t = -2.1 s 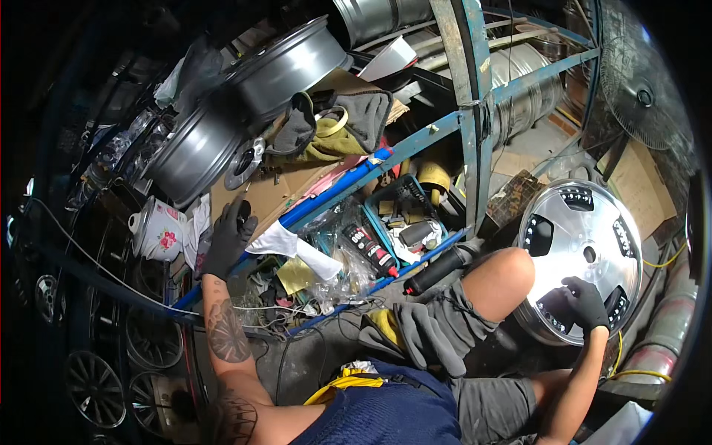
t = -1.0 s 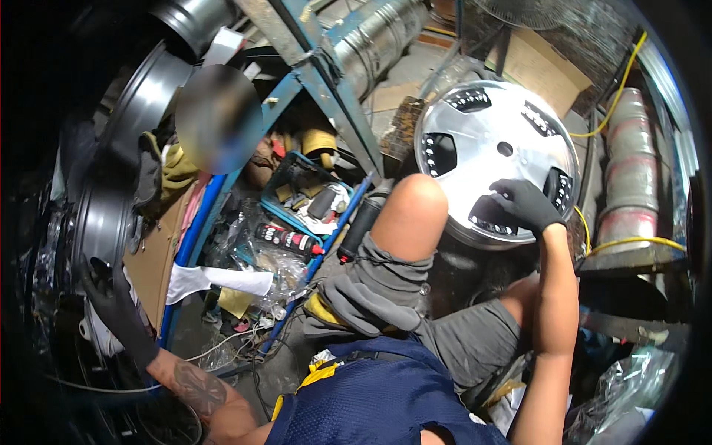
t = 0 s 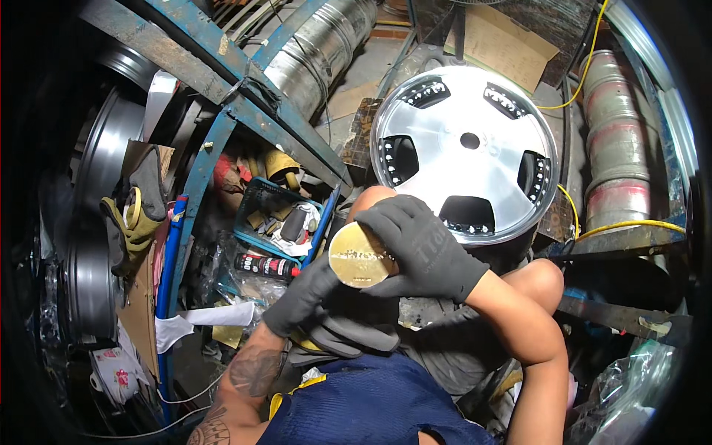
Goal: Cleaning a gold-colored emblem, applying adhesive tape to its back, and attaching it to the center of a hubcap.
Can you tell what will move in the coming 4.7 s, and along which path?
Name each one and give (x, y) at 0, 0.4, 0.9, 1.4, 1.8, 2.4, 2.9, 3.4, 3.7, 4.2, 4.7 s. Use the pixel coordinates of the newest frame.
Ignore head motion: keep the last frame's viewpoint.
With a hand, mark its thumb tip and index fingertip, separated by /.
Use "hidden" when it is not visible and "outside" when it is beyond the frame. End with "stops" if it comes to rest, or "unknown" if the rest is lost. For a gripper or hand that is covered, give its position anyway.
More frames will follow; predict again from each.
round gold emblem: (362, 255) (374, 235) (383, 338) (380, 327) (378, 317) (367, 311) (387, 314) (385, 316) (383, 317) (370, 313) (425, 305)
gray and yellow microfiber cloth: (350, 325) (376, 318) (381, 302) (422, 344) (405, 296) stops
dark gray sandpaper sheet: (294, 225) (294, 225) (294, 225) (294, 225) (294, 224) (285, 225) (274, 276) (424, 313) (449, 342) (438, 346) (454, 331)
left hand: (347, 272)/(357, 251) (363, 311)/(361, 296) (397, 263)/(390, 255) (440, 313)/(435, 305) (289, 235)/(291, 237) (271, 237)/(278, 228) (348, 308)/(335, 292) (381, 329)/(383, 315) (372, 322)/(358, 274) (361, 310)/(354, 303) (420, 304)/(428, 292)
right hand: (371, 283)/(360, 219) (384, 267)/(374, 199) (375, 366)/(386, 302) (447, 374)/(472, 345) (371, 336)/(400, 289) (360, 333)/(388, 286) (373, 342)/(415, 299) (421, 344)/(440, 309) (463, 360)/(466, 323) (423, 365)/(419, 338) (434, 348)/(448, 320)

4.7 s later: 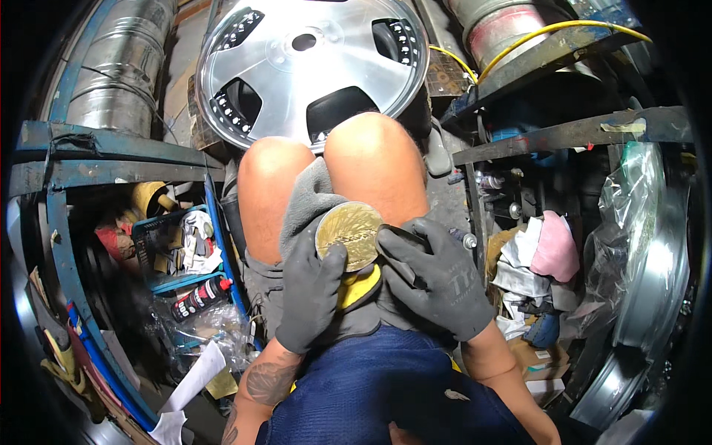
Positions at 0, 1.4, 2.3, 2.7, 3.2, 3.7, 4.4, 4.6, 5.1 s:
round gold emblem: (349, 236) (352, 243) (354, 278) (362, 251) (345, 247) (338, 239) (329, 242) stops
dark gray sandpaper sheet: (400, 245) (393, 231) (365, 242) (386, 239) (348, 224) (333, 267) (365, 269) (329, 278) (375, 247)
left hand: (340, 239)/(344, 219) (343, 245)/(346, 222) (357, 270)/(365, 247) (360, 265)/(370, 228) (363, 266)/(346, 205) (292, 220)/(340, 198) (278, 226)/(332, 199) (280, 229)/(331, 209) (274, 224)/(329, 199)
right hand: (393, 275)/(387, 236) (393, 266)/(382, 229) (381, 280)/(356, 253) (399, 261)/(387, 232) (365, 255)/(350, 223) (344, 299)/(320, 270) (365, 306)/(345, 269) (336, 314)/(309, 278) (377, 279)/(363, 250)

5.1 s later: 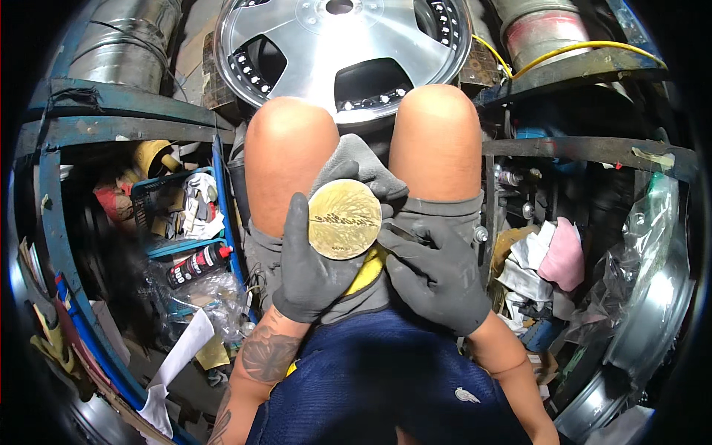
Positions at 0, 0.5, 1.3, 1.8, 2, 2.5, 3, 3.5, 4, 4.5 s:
round gold emblem: (344, 219) (352, 216) (351, 228) (352, 233) (344, 236) (348, 236) (314, 256) (314, 269) (315, 280) (315, 289)
dark gray sandpaper sheet: (403, 234) (348, 227) (372, 269) (373, 272) (433, 263) (414, 275) (398, 251) (307, 222) (176, 225) (176, 225)
left hand: (291, 196)/(354, 173) (309, 195)/(361, 181) (310, 204)/(372, 201) (364, 238)/(370, 191) (321, 216)/(362, 205) (330, 221)/(364, 190) (293, 240)/(326, 207) (357, 260)/(347, 233) (359, 269)/(345, 252) (217, 205)/(196, 202)
right hand: (395, 266)/(386, 234) (346, 266)/(331, 230) (364, 301)/(347, 269) (365, 298)/(338, 271) (416, 289)/(403, 263) (415, 312)/(386, 286) (403, 315)/(374, 292) (313, 194)/(299, 173) (226, 242)/(209, 218) (340, 287)/(330, 244)

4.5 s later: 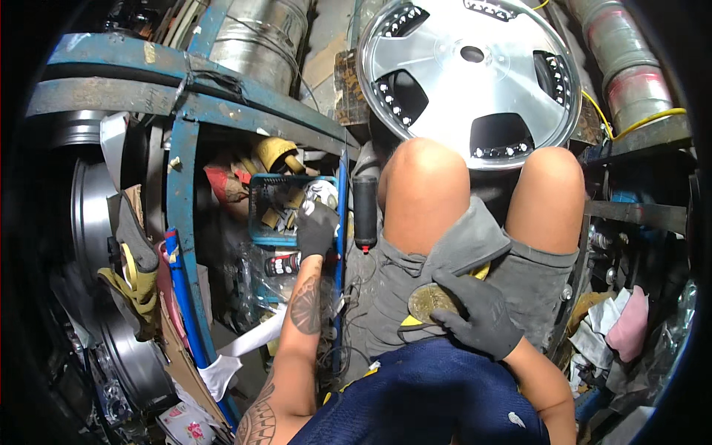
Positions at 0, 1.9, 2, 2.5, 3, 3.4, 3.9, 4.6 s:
round gold emblem: (433, 304) (441, 264) (442, 262) (441, 276) (562, 343) (494, 320) (582, 319) (512, 329)
red adhesive tape roll: hidden (301, 180) (301, 177) (358, 220) (398, 246) (432, 214) (438, 250) (454, 259)
left hand: (352, 206)/(333, 197) (318, 210)/(322, 202) (323, 207)/(327, 198) (367, 266)/(351, 244) (390, 287)/(405, 271) (414, 259)/(413, 238) (437, 274)/(439, 254) (430, 290)/(430, 270)
right hand: (453, 309)/(459, 269) (438, 273)/(435, 243) (446, 265)/(446, 235) (450, 283)/(454, 241) (571, 345)/(573, 302) (494, 333)/(504, 311) (593, 324)/(594, 302) (508, 344)/(516, 323)

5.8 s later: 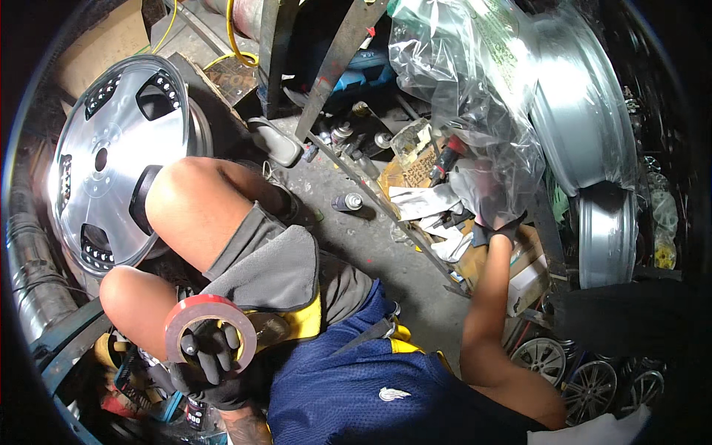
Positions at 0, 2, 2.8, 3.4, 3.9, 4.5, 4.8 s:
red adhesive tape roll: (210, 338) (177, 366) (248, 378) (250, 368) (263, 373) stops
left hand: (194, 394)/(215, 365) (161, 403)/(143, 374) (236, 387)/(230, 369) (246, 374)/(222, 344) (260, 379)/(232, 342) (247, 375)/(236, 346) (251, 377)/(239, 345)
right hand: (484, 187)/(492, 174) (280, 240)/(280, 238) (311, 256)/(306, 250) (311, 240)/(310, 236) stops

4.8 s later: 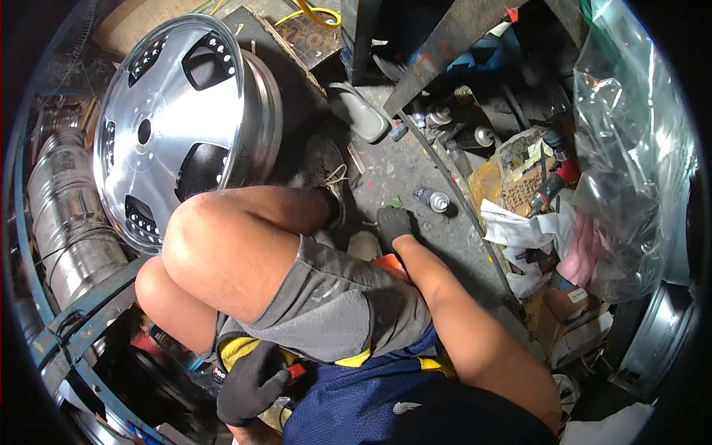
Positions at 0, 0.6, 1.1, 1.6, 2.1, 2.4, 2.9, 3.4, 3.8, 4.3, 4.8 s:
round gold emblem: (310, 347) (310, 347) (310, 347) (310, 347) (310, 347) (316, 354) (320, 292) (285, 351) stops
red adhesive tape roll: (294, 372) (293, 372) (291, 372) (289, 375) (297, 377) (294, 378) (246, 364) (245, 365) (247, 372) (242, 348) (254, 342)
flat metal cutter blade: hidden hidden hidden (381, 234) (310, 315) (313, 326) (361, 227) (257, 312) (249, 315) (268, 330) hidden
left hand: (284, 377)/(280, 341) (281, 375)/(279, 349) (283, 366)/(282, 338) (279, 364)/(272, 332) (293, 375)/(296, 345) (286, 385)/(287, 348) (260, 402)/(229, 336) (255, 400)/(229, 346) (237, 390)/(227, 379) (255, 380)/(235, 329) (296, 375)/(252, 339)
right hand: (382, 219)/(382, 215) (383, 226)/(384, 224) (386, 215)/(387, 207) (389, 251)/(389, 255) (334, 346)/(312, 340) (339, 354)/(319, 346) (357, 269)/(356, 254) (280, 360)/(264, 344) (275, 361)/(262, 341) (306, 350)/(276, 350) (293, 372)/(257, 344)

